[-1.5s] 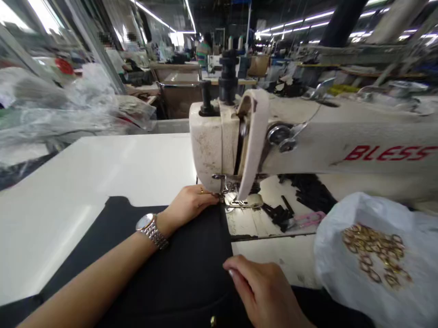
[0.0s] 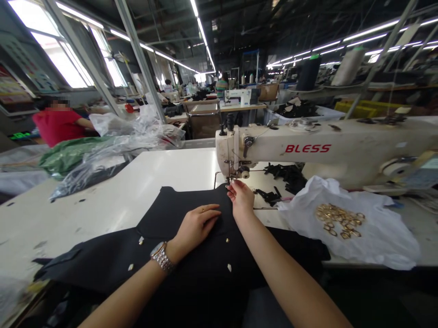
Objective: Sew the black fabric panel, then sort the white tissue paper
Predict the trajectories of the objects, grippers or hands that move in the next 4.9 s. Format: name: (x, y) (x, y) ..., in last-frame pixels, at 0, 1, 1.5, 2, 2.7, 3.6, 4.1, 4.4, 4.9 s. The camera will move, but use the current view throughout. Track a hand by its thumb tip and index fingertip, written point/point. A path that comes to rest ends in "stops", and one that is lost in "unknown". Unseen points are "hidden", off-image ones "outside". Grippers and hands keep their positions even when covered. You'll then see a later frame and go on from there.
left hand: (216, 218)/(222, 215) (235, 179)/(238, 179) (236, 190)/(236, 189) (231, 242)/(236, 247) (221, 224)/(233, 215) (231, 209)/(232, 211) (230, 203)/(230, 207) (233, 209)/(231, 212) (232, 221)/(233, 221)
right hand: (232, 180)/(235, 181) (252, 190)/(255, 192) (240, 202)/(245, 207) (247, 233)/(245, 236) (234, 209)/(238, 214) unknown

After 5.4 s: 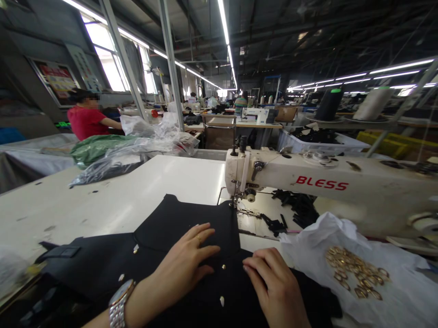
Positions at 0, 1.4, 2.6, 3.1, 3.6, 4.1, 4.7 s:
black fabric panel: (174, 272) (177, 263) (178, 271) stops
left hand: (212, 269)/(222, 254) (237, 208)/(237, 209) (234, 201)/(231, 206) (233, 203)/(232, 207) (232, 200)/(229, 203) stops
right hand: (252, 263)/(246, 267) (245, 265)/(241, 261) (238, 206)/(237, 204) (236, 204)/(235, 204) (240, 214)/(241, 211) (248, 247)/(247, 233) (251, 250)/(249, 232)

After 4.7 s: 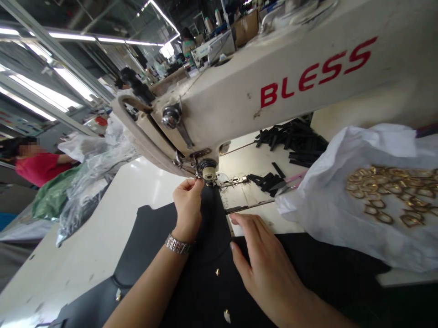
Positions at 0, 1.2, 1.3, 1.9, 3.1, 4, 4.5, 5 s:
black fabric panel: (179, 287) (179, 287) (179, 287) (179, 287) (182, 281) (185, 268) stops
left hand: (203, 180)/(196, 190) (203, 178)/(202, 187) (203, 179)/(202, 186) (202, 182)/(199, 182) (207, 186)/(208, 186) (205, 185)/(203, 186) stops
right hand: (241, 240)/(229, 219) (210, 182)/(214, 178) (210, 181)/(213, 178) (216, 188)/(215, 191) (235, 232)/(232, 235) (238, 237)/(233, 240) stops

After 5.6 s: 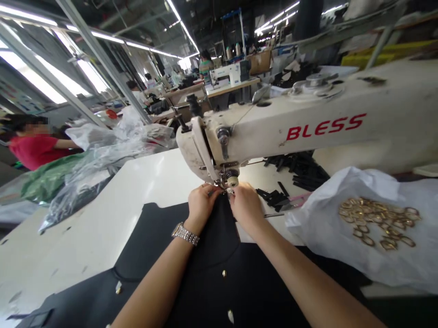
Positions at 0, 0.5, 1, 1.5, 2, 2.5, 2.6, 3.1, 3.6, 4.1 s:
black fabric panel: (183, 284) (183, 284) (183, 284) (182, 283) (173, 289) (176, 285) (178, 282) (182, 277) stops
left hand: (220, 190)/(220, 190) (220, 190)/(220, 191) (213, 189)/(213, 186) (213, 194)/(215, 191) (226, 198)/(227, 195) (217, 194)/(220, 194) (214, 194)/(217, 194) (221, 193)/(224, 196) stops

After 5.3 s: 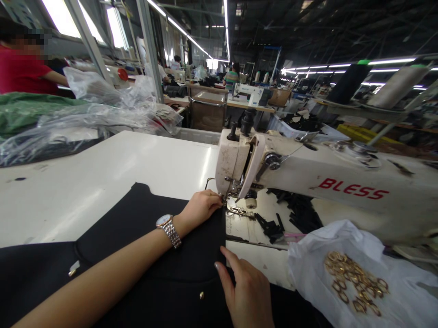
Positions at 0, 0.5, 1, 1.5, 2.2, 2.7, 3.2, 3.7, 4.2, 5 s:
black fabric panel: (151, 287) (150, 284) (151, 286) (150, 287) (151, 283) (151, 283) (152, 283) (153, 277) (151, 280) (126, 289)
left hand: (221, 205)/(222, 208) (221, 205)/(222, 208) (221, 205)/(222, 208) (221, 205)/(221, 208) (220, 205)/(221, 208) (220, 204)/(221, 207) (221, 204)/(221, 207) (220, 204)/(222, 206) (220, 204)/(222, 206) (204, 206)/(207, 208)
right hand: (223, 263)/(222, 249) (222, 263)/(221, 250) (222, 263)/(220, 250) (223, 262)/(220, 250) (223, 261)/(220, 249) (224, 261)/(220, 248) (224, 261)/(220, 249) (223, 259)/(220, 247) (225, 256)/(220, 248) (204, 264)/(202, 251)

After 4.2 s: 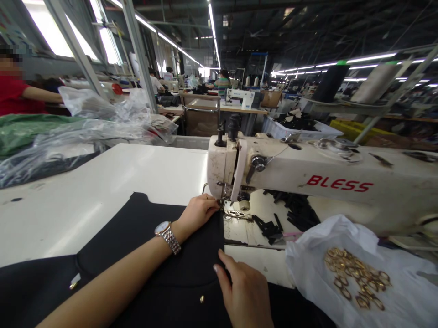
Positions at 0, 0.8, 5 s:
black fabric panel: (151, 292) (125, 303) hidden
left hand: (218, 208)/(219, 210) (202, 212)/(205, 214) unknown
right hand: (223, 261)/(219, 253) (203, 270)/(201, 258) (62, 289)/(45, 264)

